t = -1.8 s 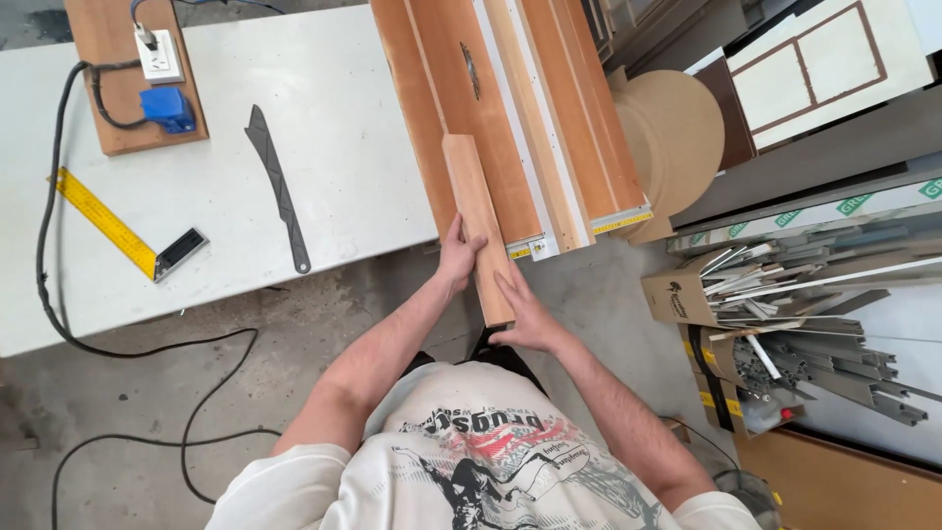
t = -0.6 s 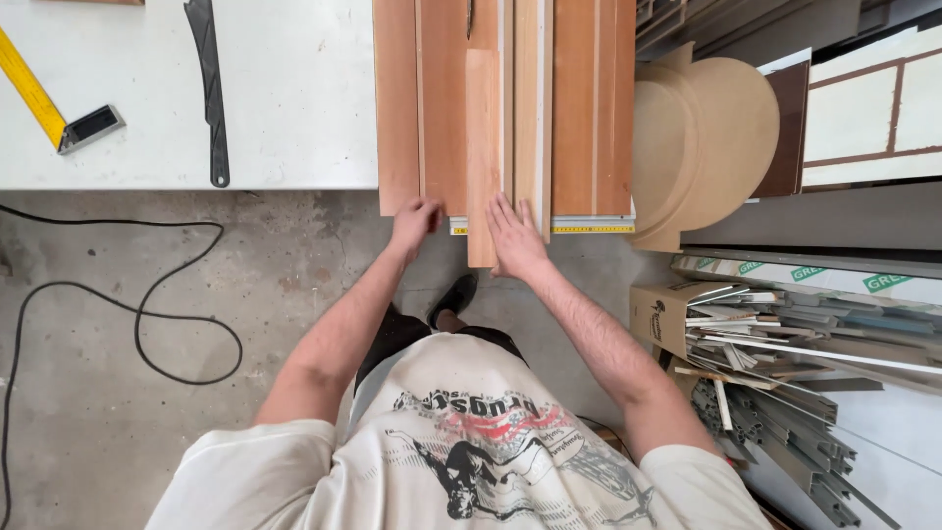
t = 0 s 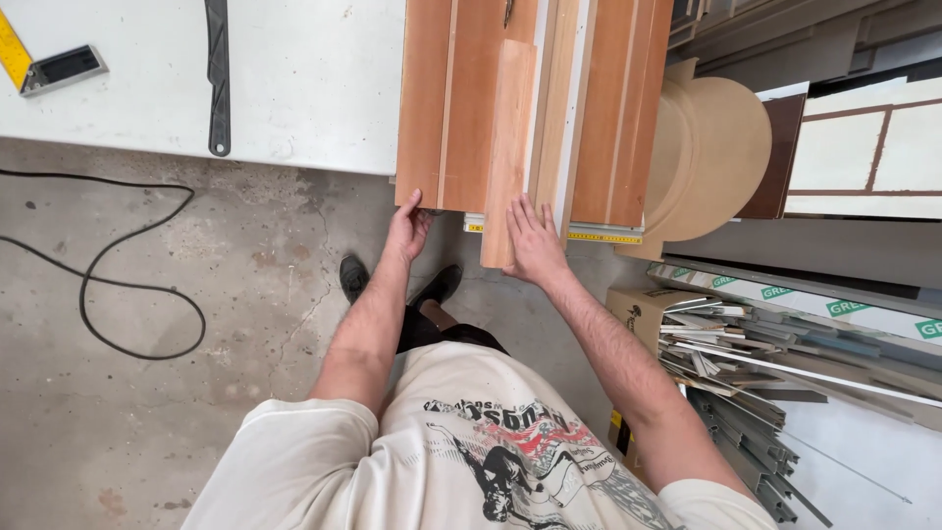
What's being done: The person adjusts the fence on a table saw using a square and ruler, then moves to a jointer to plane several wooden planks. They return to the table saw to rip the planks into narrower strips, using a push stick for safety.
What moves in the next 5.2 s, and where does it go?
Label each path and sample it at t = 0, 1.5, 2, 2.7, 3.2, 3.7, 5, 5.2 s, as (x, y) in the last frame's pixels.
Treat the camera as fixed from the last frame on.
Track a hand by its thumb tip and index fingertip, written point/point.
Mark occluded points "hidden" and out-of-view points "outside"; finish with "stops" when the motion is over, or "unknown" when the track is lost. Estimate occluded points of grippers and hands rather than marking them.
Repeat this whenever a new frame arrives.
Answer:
reddish wooden plank: (508, 153) (511, 160) (511, 159) (510, 150) (509, 139) (509, 129) (508, 118) (507, 116)
left hand: (420, 187)/(423, 186) (472, 201)/(472, 186) (490, 193)/(492, 167) (492, 188)/(497, 161) (493, 178)/(495, 151) (490, 168)/(492, 140) (490, 156)/(492, 128) (490, 155)/(493, 127)
right hand: (506, 274)/(508, 210) (511, 278)/(514, 210) (515, 276)/(518, 208) (511, 268)/(518, 196) (510, 257)/(516, 186) (509, 246)/(517, 174) (508, 237)/(515, 163) (509, 234)/(517, 161)

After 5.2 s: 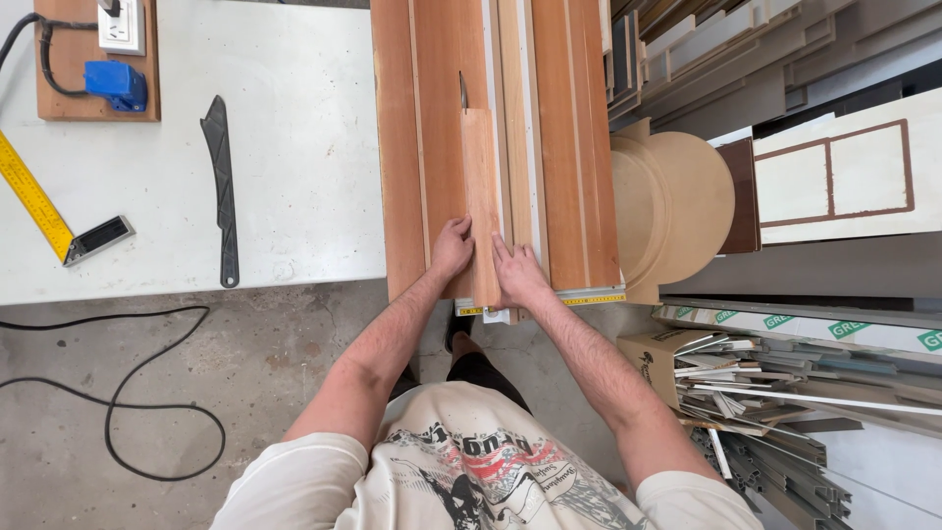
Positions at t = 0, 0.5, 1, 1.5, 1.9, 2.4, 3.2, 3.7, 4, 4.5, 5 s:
reddish wooden plank: (480, 206) (482, 200) (482, 186) (482, 177) (482, 166) (482, 152) (482, 132) (482, 113) (481, 105) (480, 92) (479, 80)
left hand: (472, 239)/(470, 215) (420, 271)/(388, 209) (411, 279)/(388, 212) stops
right hand: (498, 311)/(494, 245) (501, 304)/(496, 238) (500, 290)/(496, 227) (501, 280)/(496, 216) (500, 269)/(495, 207) (498, 255)/(494, 193) (497, 236)/(495, 172) (497, 221)/(495, 155) (495, 213)/(493, 148) (494, 200)/(492, 135) (493, 186)/(492, 120)

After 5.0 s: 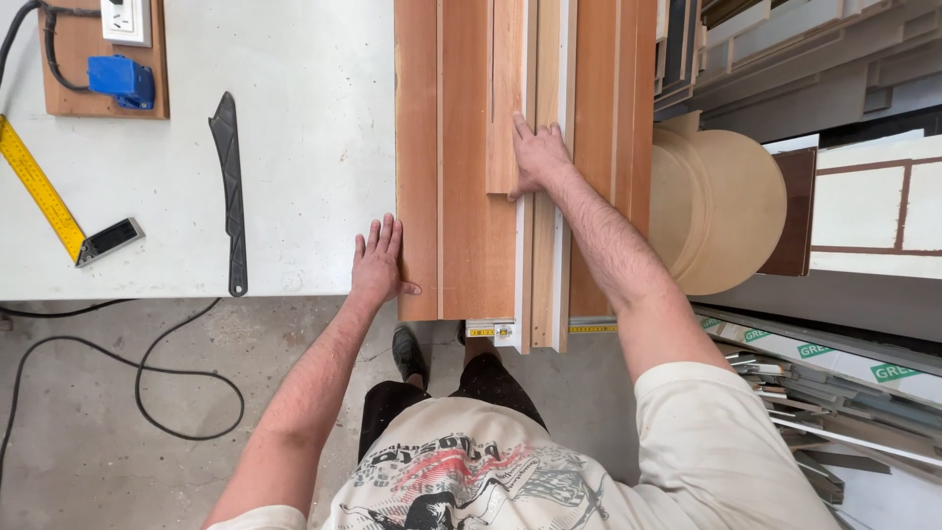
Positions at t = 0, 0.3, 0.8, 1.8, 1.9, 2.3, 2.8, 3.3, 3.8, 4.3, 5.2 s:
reddish wooden plank: (505, 82) (504, 75) (507, 63) (509, 37) (510, 35) (510, 25) outside outside outside outside (184, 346)
left hand: (419, 295)/(398, 224) (419, 295)/(398, 224) (420, 295)/(399, 224) (420, 296)/(400, 225) (418, 294)/(396, 223) (419, 295)/(396, 224) (418, 296)/(397, 224) (417, 297)/(398, 224) (420, 297)/(399, 223) (416, 296)/(395, 222) (147, 356)/(221, 345)
right hand: (512, 201)/(516, 127) (510, 193)/(515, 119) (512, 179)/(516, 104) (513, 156)/(516, 80) (511, 158)/(518, 79) (510, 148)/(518, 67) (512, 108)/(519, 24) (508, 37)/outside outside outside (238, 431)/(260, 383)

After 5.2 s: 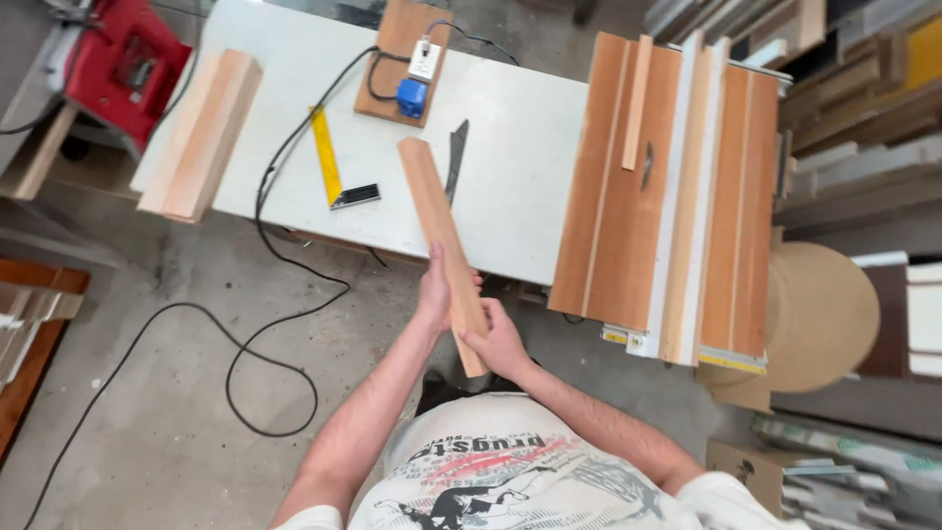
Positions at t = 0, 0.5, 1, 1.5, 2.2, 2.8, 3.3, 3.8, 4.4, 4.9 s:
reddish wooden plank: (445, 253) (356, 199) (358, 141) (348, 127) (236, 141) (295, 134) (295, 138) (296, 134) (232, 164) (243, 150)
thin wooden strip: (637, 103) (637, 103) (643, 103) (554, 108) (501, 156) stops
yellow try square with black handle: (328, 163) (328, 163) (328, 163) (328, 163) (336, 162) (286, 75) (288, 85) (297, 88) (327, 189) (329, 165)
left hand: (432, 247)/(460, 265) (347, 212)/(363, 229) (338, 164)/(359, 189) (331, 151)/(363, 184) (227, 140)/(280, 166) (298, 125)/(339, 151) (299, 125)/(338, 156) (297, 126)/(337, 156) (224, 154)/(270, 176) (232, 141)/(288, 170)
right hand: (461, 330)/(475, 304) (486, 144)/(499, 137) (616, 96)/(648, 90) (549, 105)/(567, 102) (361, 213)/(362, 196) (354, 108)/(343, 119) (347, 116)/(338, 124) (358, 116)/(352, 123) (327, 236)/(340, 219) (317, 218)/(330, 206)

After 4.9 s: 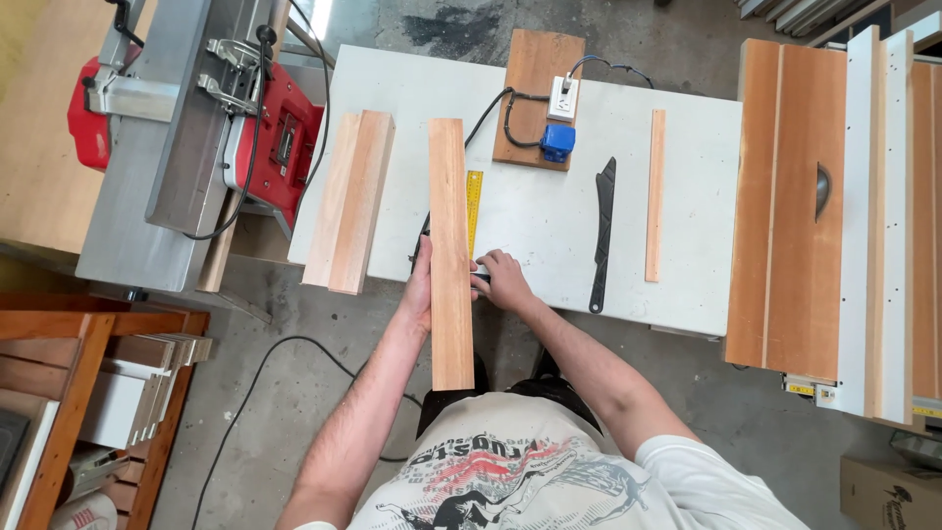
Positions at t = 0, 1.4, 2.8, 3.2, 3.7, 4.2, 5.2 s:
reddish wooden plank: (450, 252) (534, 202) (540, 261) stops
yellow try square with black handle: (473, 221) (486, 253) stops
pale wooden plank: (361, 202) (361, 202) (361, 202) (355, 193) (476, 189) (669, 274) (809, 375)
left hand: (424, 235)/(470, 252) (515, 183)/(554, 206) (499, 291)/(492, 278) (369, 256)/(331, 244) (479, 299)/(441, 274) (636, 345)/(627, 326) (751, 442)/(792, 462)
right hand: (469, 280)/(478, 264) (554, 266)/(546, 260) (544, 318)/(552, 303) (579, 315)/(593, 311) (521, 288)/(529, 265) (672, 317)/(682, 290) (828, 482)/(852, 451)

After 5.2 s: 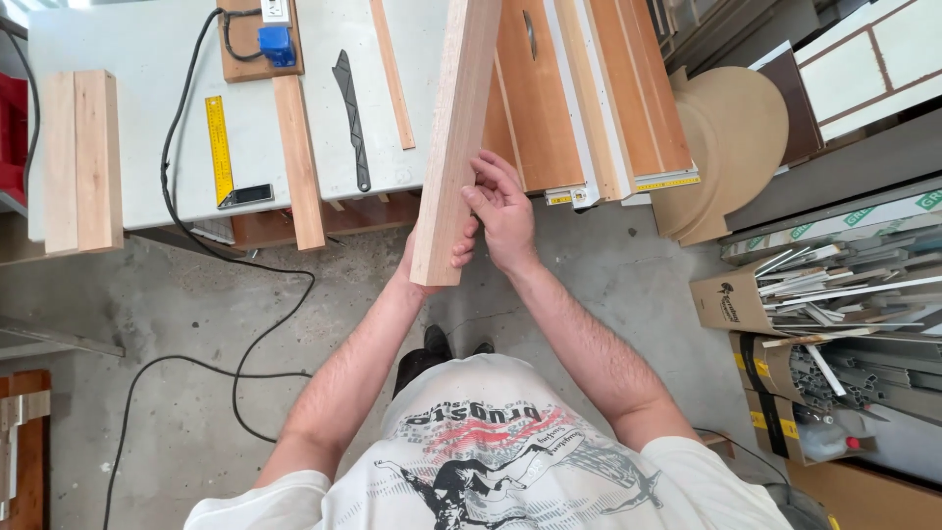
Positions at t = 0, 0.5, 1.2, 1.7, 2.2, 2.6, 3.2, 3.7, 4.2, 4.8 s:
pale wooden plank: (458, 125) (467, 145) (569, 163) (581, 136) (581, 133) (574, 130) (573, 118) (572, 106) (567, 101) (566, 94)
left hand: (431, 198)/(473, 205) (436, 207)/(477, 217) (565, 209)/(546, 195) (570, 194)/(555, 178) (560, 171)/(558, 151) (564, 169)/(559, 147) (562, 159)/(554, 138) (493, 183)/(483, 128) stops
right hand: (466, 190)/(476, 159) (468, 183)/(489, 144) (577, 204)/(575, 206) (596, 234)/(594, 204) (603, 228)/(590, 171) (599, 224)/(581, 166) (598, 211)/(581, 154) (596, 203)/(579, 146) (593, 196)/(576, 142) (591, 189)/(574, 136)

